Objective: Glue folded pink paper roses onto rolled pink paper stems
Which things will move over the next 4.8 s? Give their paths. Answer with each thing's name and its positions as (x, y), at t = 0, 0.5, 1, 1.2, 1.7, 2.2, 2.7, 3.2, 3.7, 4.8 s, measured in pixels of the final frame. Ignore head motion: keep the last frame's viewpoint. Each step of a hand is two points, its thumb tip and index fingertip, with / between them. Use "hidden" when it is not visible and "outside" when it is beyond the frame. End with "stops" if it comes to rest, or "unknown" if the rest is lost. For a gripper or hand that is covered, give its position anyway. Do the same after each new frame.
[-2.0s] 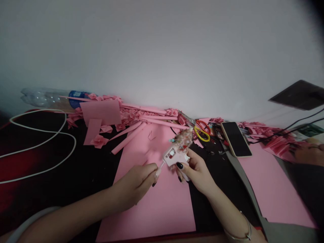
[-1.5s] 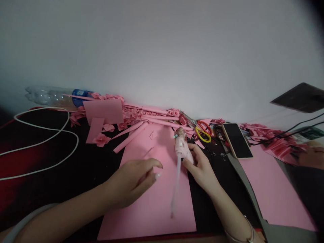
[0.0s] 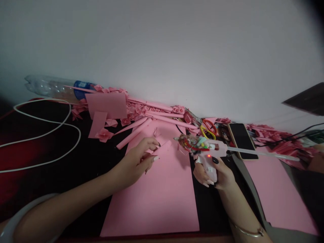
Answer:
pale pink hot glue gun with glue stick: (207, 148) (208, 149) (208, 152) (208, 152) (207, 152) (202, 154) (200, 153) (192, 149) (190, 147) (188, 149)
folded pink paper strip: (152, 155) (152, 154) (150, 150) (150, 151) (150, 155) (153, 157) (153, 157) (147, 162) (148, 160) (150, 161)
left hand: (156, 156)/(158, 149) (155, 156)/(159, 147) (153, 152)/(155, 153) (155, 151)/(159, 140) (156, 154)/(160, 149) (159, 157)/(160, 153) (160, 154)/(162, 142) (158, 150)/(161, 143) (160, 148)/(159, 155) (157, 146)/(151, 161)
right hand: (212, 159)/(199, 165) (214, 159)/(201, 168) (214, 162)/(205, 176) (214, 162)/(206, 176) (214, 163)/(210, 182) (208, 165)/(202, 180) (206, 163)/(195, 174) (196, 159)/(183, 165) (194, 154)/(181, 160) (189, 157)/(177, 163)

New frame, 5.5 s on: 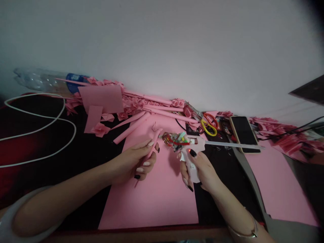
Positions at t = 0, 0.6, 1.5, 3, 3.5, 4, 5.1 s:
right hand: (188, 150)/(177, 157) (183, 156)/(181, 165) (185, 156)/(181, 166) (182, 158)/(184, 163) (183, 154)/(180, 163) (182, 154)/(183, 170) (181, 158)/(183, 164)

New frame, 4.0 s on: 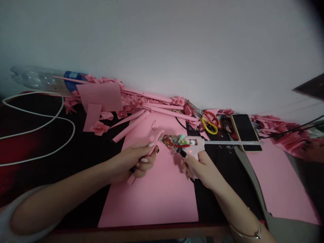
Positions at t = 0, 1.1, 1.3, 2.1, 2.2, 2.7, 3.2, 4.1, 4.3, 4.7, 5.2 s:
pale pink hot glue gun with glue stick: (187, 144) (188, 144) (188, 144) (188, 144) (188, 145) (188, 145) (188, 145) (182, 138) stops
folded pink paper strip: (148, 153) (148, 154) (148, 154) (148, 154) (148, 154) (147, 154) (147, 154) (159, 155) (163, 162) (163, 161) (151, 161)
left hand: (155, 144)/(154, 153) (155, 145)/(153, 153) (155, 144)/(153, 153) (156, 145)/(152, 154) (155, 145)/(152, 154) (155, 145)/(152, 155) (155, 145)/(153, 154) (155, 155)/(154, 157) (152, 158)/(157, 159) (155, 161)/(161, 161) (161, 153)/(156, 156)
right hand: (182, 153)/(183, 168) (181, 156)/(183, 163) (181, 157)/(182, 162) (180, 155)/(182, 163) (179, 155)/(182, 163) (179, 155)/(183, 164) (180, 154)/(186, 163) (193, 152)/(190, 136) (183, 167)/(181, 155) (177, 165)/(173, 161) (180, 162)/(179, 150)

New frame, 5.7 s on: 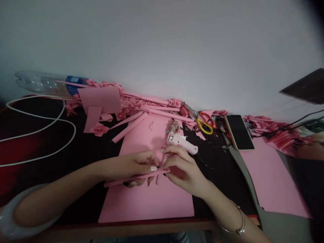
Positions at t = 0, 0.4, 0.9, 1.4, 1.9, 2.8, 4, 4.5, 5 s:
folded pink paper strip: (139, 178) (154, 162) (157, 162) (160, 161) (144, 138) (130, 144) stops
left hand: (158, 166)/(156, 171) (151, 163)/(155, 163) (155, 161)/(158, 162) (154, 159)/(156, 163) (144, 139)/(145, 139) (155, 167)/(155, 172) (158, 166)/(159, 171) (159, 160)/(154, 170) (157, 159)/(154, 171)
right hand: (167, 171)/(164, 170) (172, 163)/(168, 161) (170, 163)/(166, 162) (169, 163)/(166, 161) (180, 147)/(186, 134) (177, 150)/(187, 140) (178, 149)/(184, 130) (174, 159)/(182, 144) (177, 155)/(179, 149)

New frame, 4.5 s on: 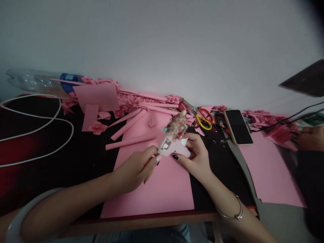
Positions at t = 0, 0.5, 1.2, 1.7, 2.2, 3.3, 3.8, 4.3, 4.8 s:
left hand: (159, 157)/(154, 166) (157, 156)/(154, 167) (156, 152)/(151, 166) (159, 148)/(153, 163) (153, 152)/(150, 162) (160, 151)/(157, 165) (154, 151)/(151, 163) (162, 153)/(155, 168) (161, 151)/(161, 158)
right hand: (173, 155)/(181, 140) (176, 151)/(178, 145) (175, 153)/(180, 147) (176, 151)/(176, 145) (173, 152)/(178, 147) (175, 153)/(177, 149) (172, 154)/(177, 148) (175, 154)/(177, 148) (177, 145)/(178, 145)

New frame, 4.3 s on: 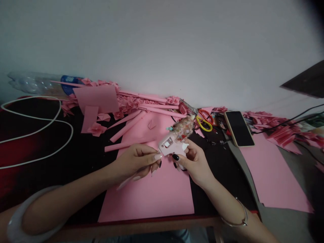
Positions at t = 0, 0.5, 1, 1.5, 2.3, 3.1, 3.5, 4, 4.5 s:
pale pink hot glue gun with glue stick: (175, 140) (172, 138) (174, 138) (172, 139) (191, 130) (183, 135) stops
folded pink paper strip: (128, 144) (128, 144) (128, 144) (128, 144) (133, 142) (141, 139) (139, 137) (138, 135) (138, 133)
scissors with red and yellow handles: (200, 118) (200, 118) (200, 118) (200, 118) (200, 118) (200, 118) (198, 117) (221, 118) (188, 144)
left hand: (162, 156)/(154, 171) (160, 153)/(161, 160) (157, 153)/(151, 165) (155, 154)/(147, 168) (145, 145)/(151, 141) (144, 141)/(151, 137) (148, 141)/(148, 141) (145, 134)/(144, 138) (143, 132)/(141, 138)
right hand: (174, 157)/(177, 150) (177, 148)/(178, 148) (175, 152)/(178, 150) (173, 151)/(177, 150) (190, 142)/(191, 133) (190, 140)/(190, 130) (206, 122)/(203, 115) (220, 123)/(228, 127) (187, 150)/(192, 147)

